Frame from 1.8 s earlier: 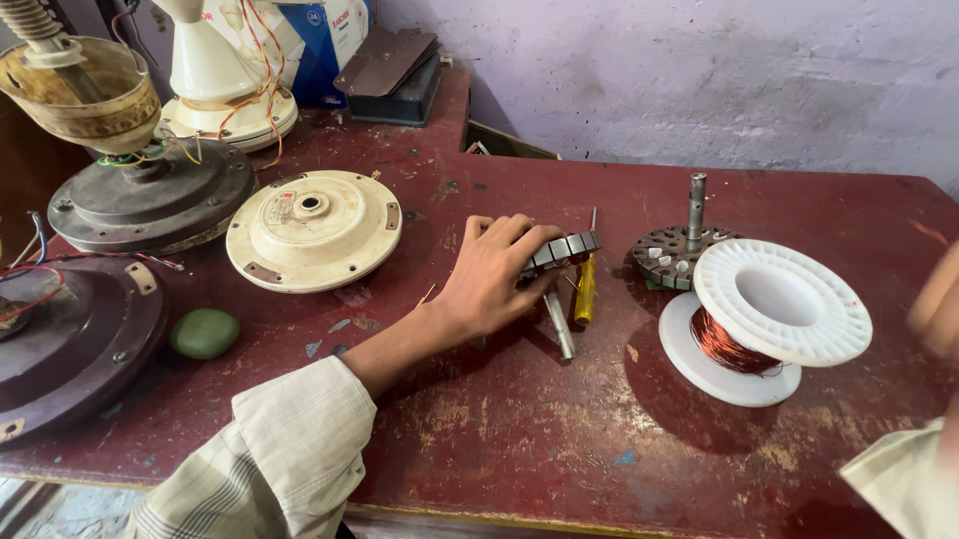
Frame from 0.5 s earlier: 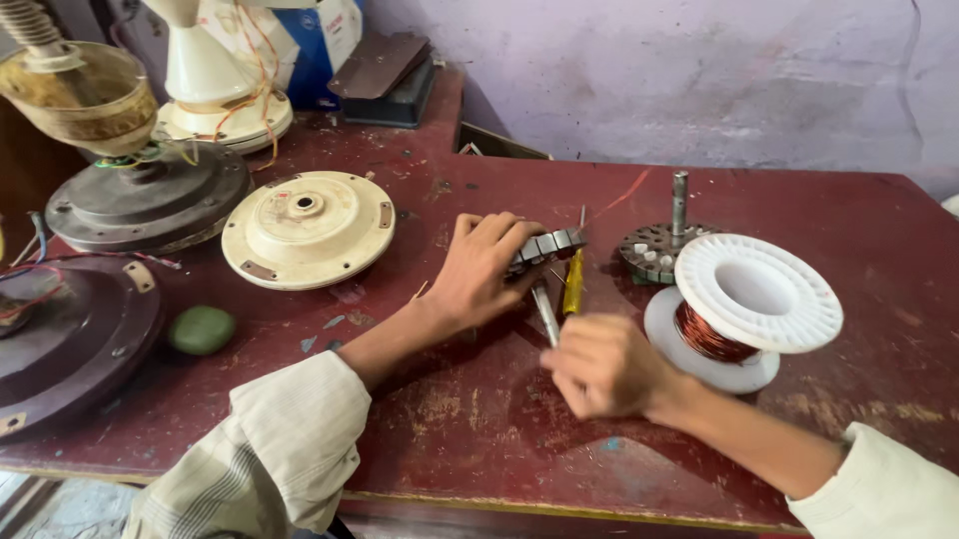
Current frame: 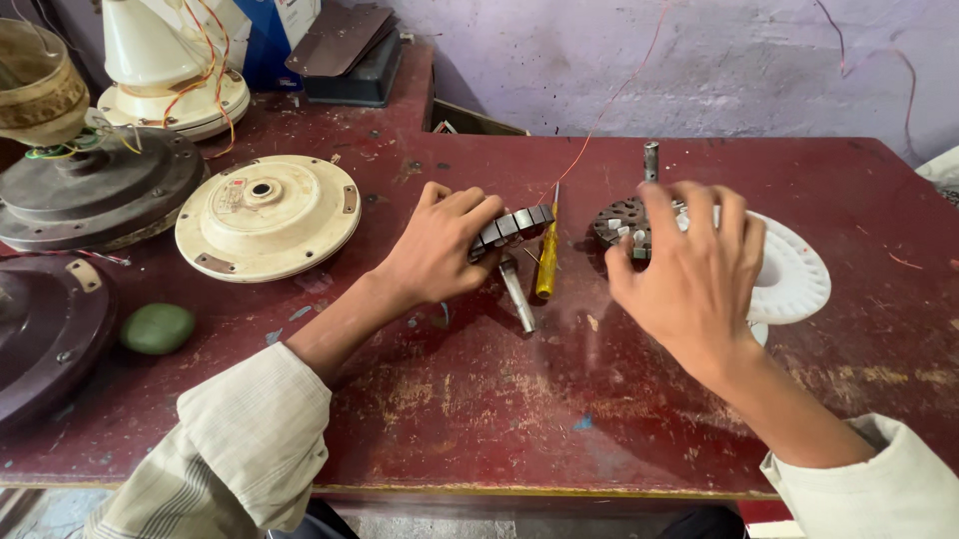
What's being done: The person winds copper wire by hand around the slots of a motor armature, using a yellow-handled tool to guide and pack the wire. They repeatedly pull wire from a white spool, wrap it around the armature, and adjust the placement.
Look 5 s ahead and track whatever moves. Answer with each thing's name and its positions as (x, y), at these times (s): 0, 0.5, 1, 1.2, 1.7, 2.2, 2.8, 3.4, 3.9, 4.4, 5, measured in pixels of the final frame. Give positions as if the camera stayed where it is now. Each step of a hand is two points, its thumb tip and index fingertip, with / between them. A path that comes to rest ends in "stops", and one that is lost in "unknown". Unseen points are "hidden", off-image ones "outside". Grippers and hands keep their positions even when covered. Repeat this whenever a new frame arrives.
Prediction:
white spool of copper wire: (757, 277) (712, 287) (653, 298) (654, 298) (665, 300) (739, 373) (802, 350) (599, 336) (591, 401) (530, 351) (533, 355)
silver slotted motor armature: (506, 232) (503, 227) (486, 235) stops
left hand: (493, 257)/(493, 220) (507, 271)/(507, 206) (586, 351)/(615, 286) (574, 337)/(600, 279) (524, 269)/(556, 232) (576, 325)/(595, 314) (575, 300)/(594, 270) (519, 251)/(559, 258) (546, 269)/(572, 290) (538, 253)/(513, 292) (562, 292)/(545, 271)
right hand: (636, 244)/(653, 204) (661, 266)/(666, 215) (631, 273)/(627, 229) (644, 259)/(668, 204) (676, 249)/(650, 225) (731, 321)/(685, 300) (827, 285)/(796, 276) (704, 258)/(659, 268) (784, 165)/(811, 173) (697, 269)/(713, 281) (578, 293)/(517, 177)

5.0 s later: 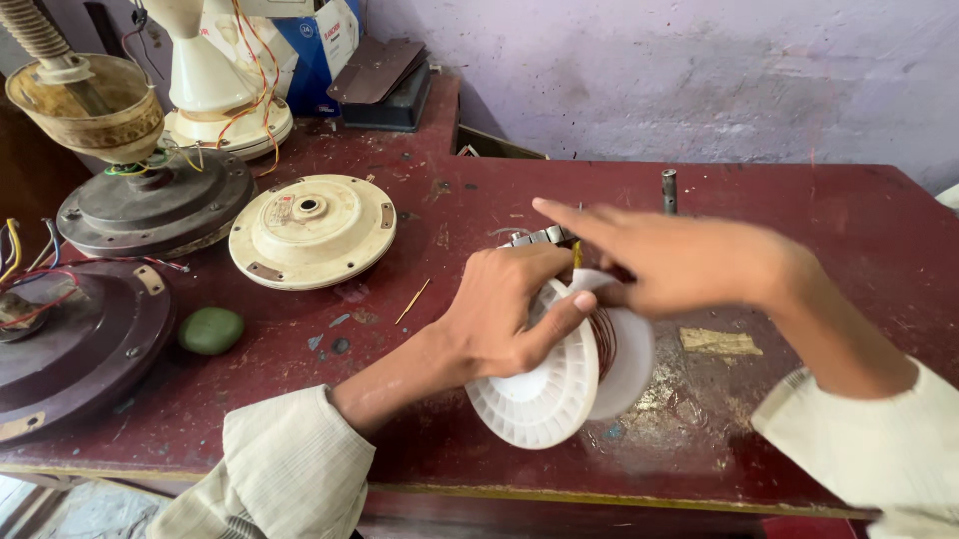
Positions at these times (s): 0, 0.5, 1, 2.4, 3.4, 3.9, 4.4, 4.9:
white spool of copper wire: (557, 359) (541, 333) (572, 342) (563, 370) (446, 137) (427, 160) (509, 312) (454, 156)
left hand: (584, 302)/(567, 284) (545, 256)/(522, 263) (487, 211)/(522, 253) (588, 199)/(560, 229) (345, 34)/(343, 36) (366, 70)/(361, 63) (476, 155)/(501, 149) (330, 48)/(349, 33)
right hand: (597, 305)/(540, 196) (571, 269)/(571, 281) (576, 263)/(578, 298) (675, 217)/(647, 236) (645, 316)/(677, 340) (761, 245)/(762, 288) (589, 234)/(575, 238) (622, 287)/(589, 311)

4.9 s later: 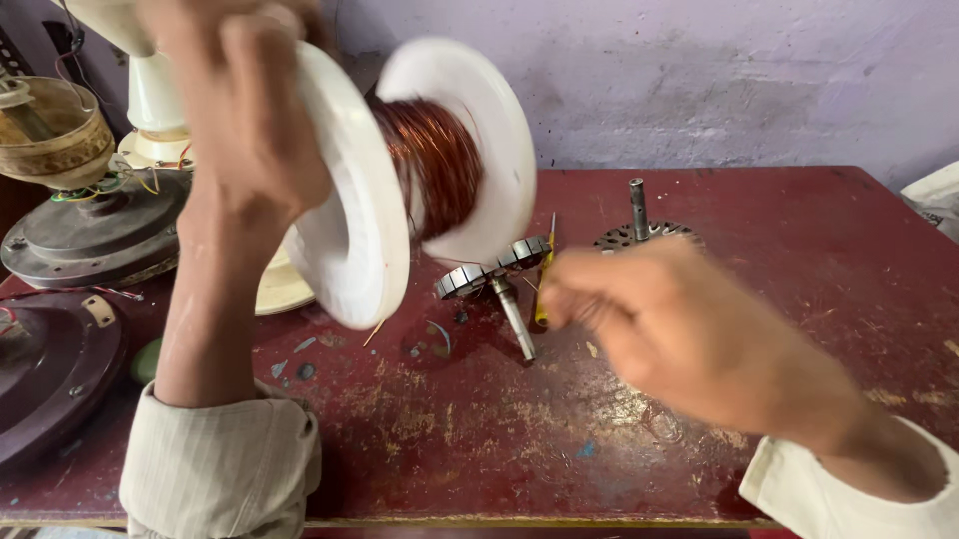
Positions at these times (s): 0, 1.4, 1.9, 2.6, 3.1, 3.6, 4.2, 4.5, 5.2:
white spool of copper wire: (412, 172) (418, 244) (553, 373) (643, 397) (720, 325) (723, 324) (731, 329) (712, 328) (704, 345)
left hand: (272, 64)/(294, 47) (386, 122)/(397, 156) (569, 237)/(561, 284) (626, 322)/(618, 325) (679, 350)/(667, 291) (655, 391)/(664, 315) (643, 408)/(661, 313) (633, 416)/(631, 330) (631, 414)/(644, 357)
right hand: (587, 305)/(554, 329) (624, 217)/(583, 226) (567, 252)/(554, 245) (620, 231)/(580, 229) (640, 368)/(605, 325) outside (463, 531)/(477, 518) stops

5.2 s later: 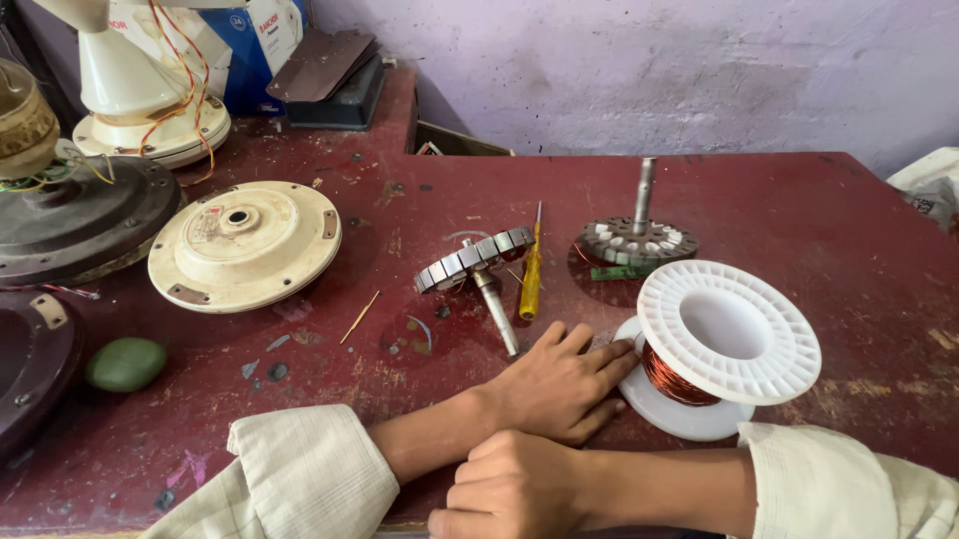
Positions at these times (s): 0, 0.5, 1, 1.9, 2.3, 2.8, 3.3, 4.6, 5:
left hand: (618, 406)/(631, 348) (523, 294)/(528, 229) (493, 268)/(487, 243) (491, 269)/(489, 232) (487, 273)/(491, 230) (473, 279)/(490, 224) (493, 278)/(484, 229) (496, 268)/(491, 232) (494, 276)/(484, 228)
right hand: (445, 533)/(463, 518) (466, 452)/(469, 449) (519, 282)/(545, 216) (543, 261)/(530, 259) (559, 245)/(535, 238) (504, 285)/(493, 232) (530, 319)/(544, 349) (561, 247)/(531, 248) (500, 217)/(488, 216)

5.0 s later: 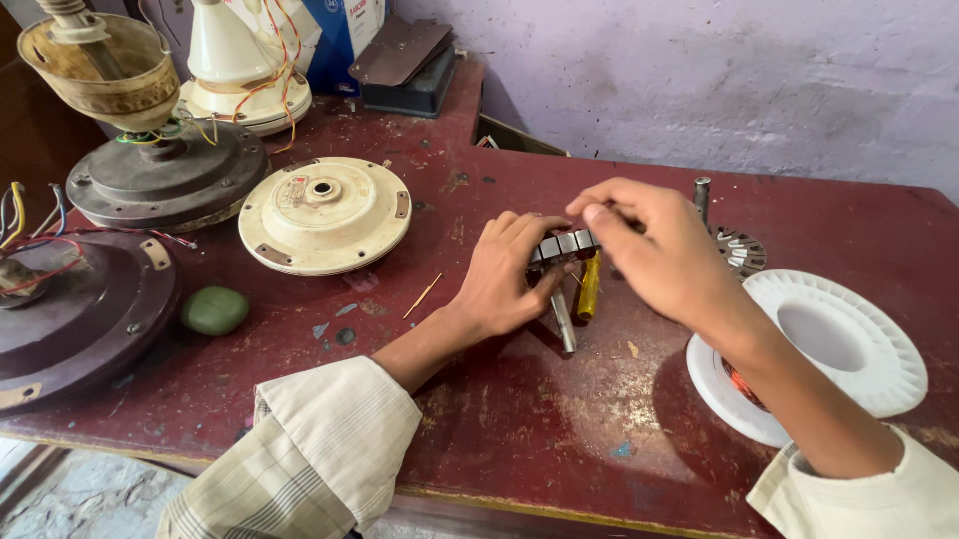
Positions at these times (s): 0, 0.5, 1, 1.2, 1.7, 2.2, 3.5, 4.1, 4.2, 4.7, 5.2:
white spool of copper wire: (802, 359) (802, 359) (802, 359) (802, 359) (802, 359) (802, 359) (802, 359) (802, 359) (768, 327) (817, 325) (801, 320)
silver slotted motor armature: (556, 250) (560, 254) (562, 253) (560, 252) (563, 249) (562, 250) (555, 252) (522, 253) (525, 249) (525, 255) (543, 251)
left hand: (566, 272)/(562, 224) (558, 279)/(566, 230) (567, 272)/(571, 231) (564, 270)/(568, 229) (556, 274)/(567, 231) (556, 275)/(564, 233) (568, 267)/(560, 239) (530, 287)/(513, 241) (534, 285)/(521, 238) (525, 279)/(513, 242) (538, 277)/(535, 233)
right hand: (588, 214)/(571, 212) (635, 364)/(640, 378) (708, 139)/(687, 151) (724, 126)/(686, 130) (631, 380)/(567, 356) (659, 243)/(619, 220) (768, 438)/(775, 438) (702, 361)/(649, 233) (693, 359)/(648, 249) (785, 299)/(770, 249) (663, 302)/(667, 200)

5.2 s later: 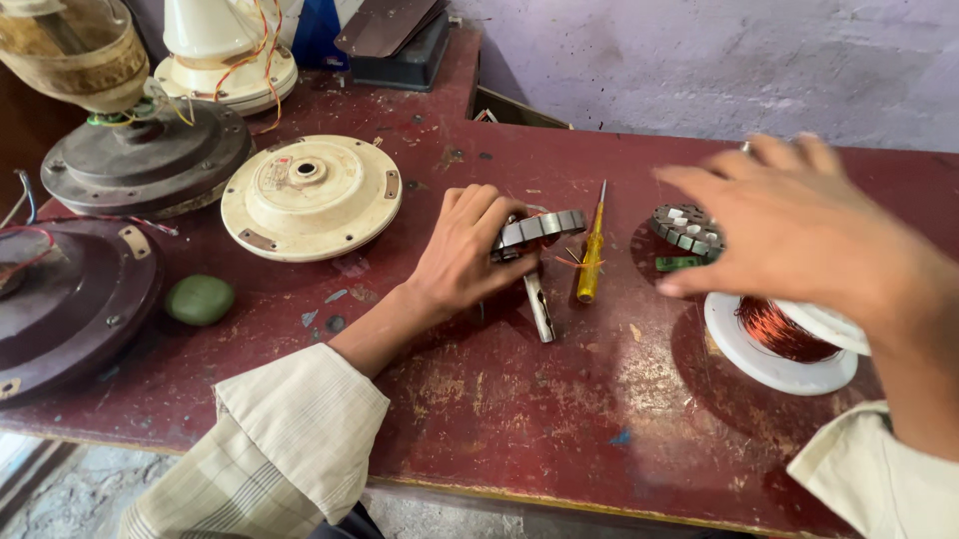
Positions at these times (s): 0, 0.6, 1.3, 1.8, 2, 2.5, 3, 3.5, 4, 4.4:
silver slotted motor armature: (532, 234) (536, 230) (531, 231) (546, 229) (552, 227) (536, 228) (532, 227) stops
left hand: (528, 261)/(523, 214) (541, 257)/(529, 213) (531, 246)/(523, 216) (538, 279)/(562, 237) (545, 283)/(562, 247) (551, 265)/(545, 253) (539, 269)/(534, 257) (535, 271)/(530, 256) stops
right hand: (660, 285)/(665, 175) (555, 273)/(565, 284) (544, 277)/(553, 291) (558, 283)/(554, 275) (573, 282)/(567, 278) (678, 237)/(661, 241) (802, 188)/(788, 182) (769, 173)/(757, 187) (743, 179)/(738, 204) (733, 195)/(736, 224)

